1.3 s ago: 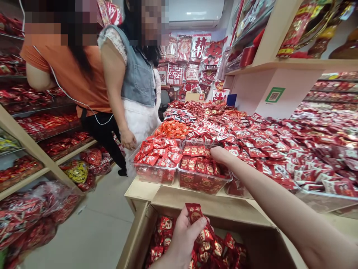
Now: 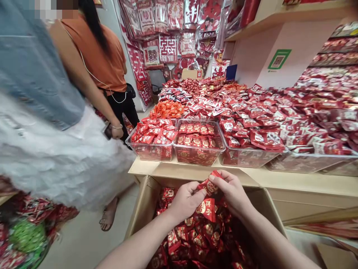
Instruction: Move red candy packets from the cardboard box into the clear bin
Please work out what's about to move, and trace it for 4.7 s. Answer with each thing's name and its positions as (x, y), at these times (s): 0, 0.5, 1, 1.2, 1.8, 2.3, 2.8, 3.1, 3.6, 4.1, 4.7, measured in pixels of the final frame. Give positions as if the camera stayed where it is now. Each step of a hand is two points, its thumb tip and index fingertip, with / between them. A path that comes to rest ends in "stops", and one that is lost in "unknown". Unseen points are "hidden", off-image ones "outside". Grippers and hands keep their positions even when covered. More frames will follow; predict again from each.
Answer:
red and gold candy packet: (210, 184) (203, 186) (197, 147) (193, 142) (180, 139) hidden hidden hidden hidden hidden hidden
red and gold candy packet: (207, 208) (196, 198) (187, 189) (190, 191) (194, 196) (196, 182) (199, 182) (202, 180) (203, 179) (195, 181) (200, 176)
left hand: (206, 191)/(206, 197) (195, 179)/(194, 186) (183, 170)/(188, 177) (188, 175)/(190, 181) (191, 179)/(194, 186) (194, 179)/(189, 172) (202, 186)/(198, 178) (200, 183)/(199, 176) (200, 184)/(200, 175) (191, 178)/(190, 165) (199, 179)/(202, 176)
right hand: (210, 177)/(211, 181) (207, 184)/(209, 186) (198, 147)/(200, 147) (186, 134)/(191, 133) (179, 141)/(184, 141) (200, 180)/(202, 182) (206, 181)/(206, 182) (207, 182)/(207, 180) (210, 178)/(207, 178) (205, 196)/(197, 191) (207, 177)/(207, 175)

